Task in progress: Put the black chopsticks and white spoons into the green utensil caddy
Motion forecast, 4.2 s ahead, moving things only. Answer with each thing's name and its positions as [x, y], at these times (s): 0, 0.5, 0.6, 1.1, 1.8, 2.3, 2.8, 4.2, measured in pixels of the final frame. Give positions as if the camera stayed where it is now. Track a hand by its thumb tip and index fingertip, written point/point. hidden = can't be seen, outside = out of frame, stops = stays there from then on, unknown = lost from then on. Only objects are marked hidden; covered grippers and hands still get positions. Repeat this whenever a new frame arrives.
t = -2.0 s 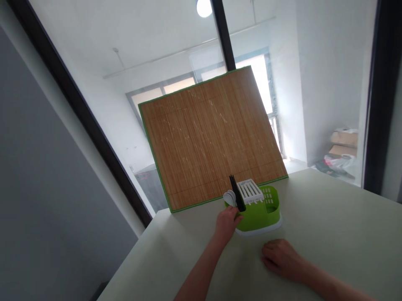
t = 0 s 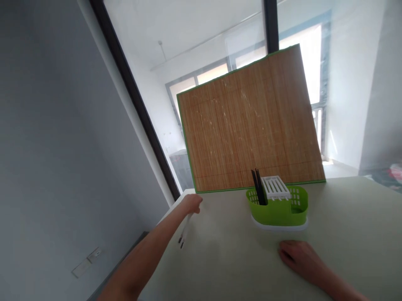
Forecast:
bunch of white spoons: [186, 227] [178, 245] [179, 247] [186, 250] [189, 245] [187, 242] stops
left hand: [201, 205]/[201, 200] [193, 223]/[192, 221] [196, 222]/[193, 222] [195, 220]/[193, 222] [200, 211]/[192, 214] [254, 173]/[253, 178] [259, 174]/[260, 179] unknown

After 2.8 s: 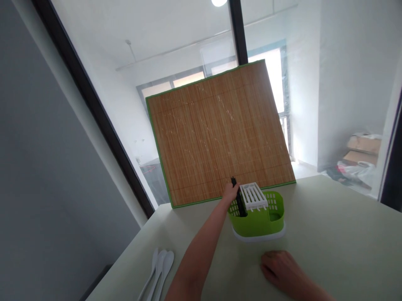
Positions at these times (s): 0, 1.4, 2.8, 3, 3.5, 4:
bunch of black chopsticks: [239, 198] hidden [126, 287] [124, 287] outside outside

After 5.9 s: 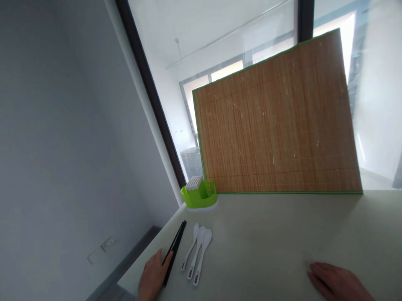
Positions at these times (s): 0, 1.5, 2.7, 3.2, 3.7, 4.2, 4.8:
bunch of black chopsticks: [173, 253] [174, 246] hidden [221, 232] [307, 266] [318, 288] [322, 295]
left hand: [169, 255]/[160, 250] [172, 252]/[169, 251] unknown
right hand: [311, 273]/[314, 281] [309, 270]/[312, 278] [310, 271]/[316, 281] [315, 267]/[313, 268] [309, 267]/[298, 256] [312, 268]/[308, 271] [313, 269]/[309, 272]

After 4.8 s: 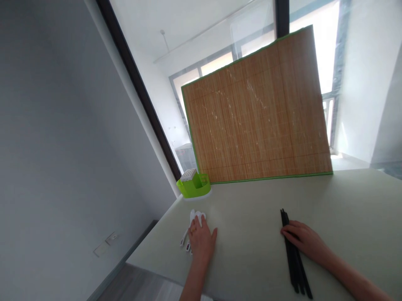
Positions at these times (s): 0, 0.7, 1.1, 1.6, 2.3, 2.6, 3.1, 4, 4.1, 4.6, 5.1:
green utensil caddy: [194, 186] [194, 186] [194, 186] [194, 186] [194, 186] [195, 182] [194, 186] [264, 175] [269, 175] stops
bunch of white spoons: [191, 230] [195, 227] [229, 223] [262, 235] [264, 238] stops
bunch of black chopsticks: [293, 253] [294, 254] [294, 253] [293, 257] [289, 241] stops
left hand: [212, 228]/[203, 217] [191, 233]/[193, 231] [224, 232]/[226, 227] [255, 241]/[256, 233] [254, 228]/[244, 213] [204, 184]/[198, 176] [193, 177]/[184, 174] [261, 163]/[251, 156] [268, 162]/[256, 156] [277, 165]/[264, 160] [262, 177]/[255, 168]
right hand: [284, 232]/[282, 235] [284, 232]/[282, 235] [284, 233]/[283, 236] [282, 239]/[283, 242] [281, 236]/[282, 240] [284, 228]/[283, 232] [284, 228]/[283, 232] [287, 227]/[284, 228] [287, 225]/[284, 227] [287, 227]/[283, 228] [285, 230]/[283, 232]

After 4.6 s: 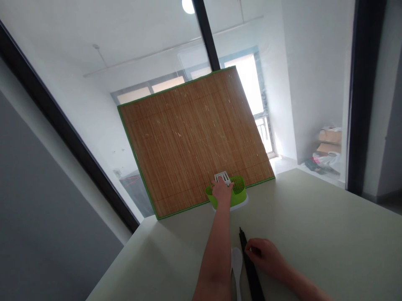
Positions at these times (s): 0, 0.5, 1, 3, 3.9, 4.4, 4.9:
green utensil caddy: [227, 193] [225, 195] [226, 208] [221, 215] stops
pair of black chopsticks: hidden hidden hidden [280, 262] [260, 234] [258, 242] [249, 240]
left hand: [232, 182]/[220, 179] [220, 199]/[213, 190] [214, 211]/[212, 211] [215, 264]/[218, 263] [220, 265]/[224, 265] [255, 251]/[255, 236] [247, 243]/[251, 239]
right hand: [250, 253]/[246, 254] [249, 257]/[247, 259] [248, 258]/[248, 262] [268, 250]/[269, 251] [258, 237]/[260, 242] [256, 249]/[253, 251] [257, 256]/[253, 253]

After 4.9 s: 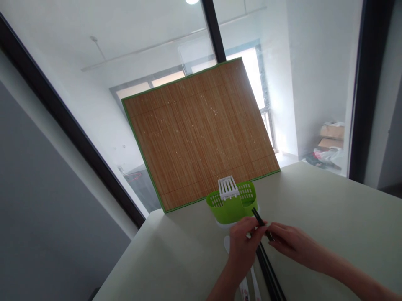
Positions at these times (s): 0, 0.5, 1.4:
pair of black chopsticks: [263, 226] [202, 178] [219, 189]
left hand: [264, 227]/[267, 224] [201, 174]/[201, 173] [221, 185]/[218, 187]
right hand: [272, 241]/[267, 238] [271, 254]/[268, 259] [275, 266]/[276, 268]

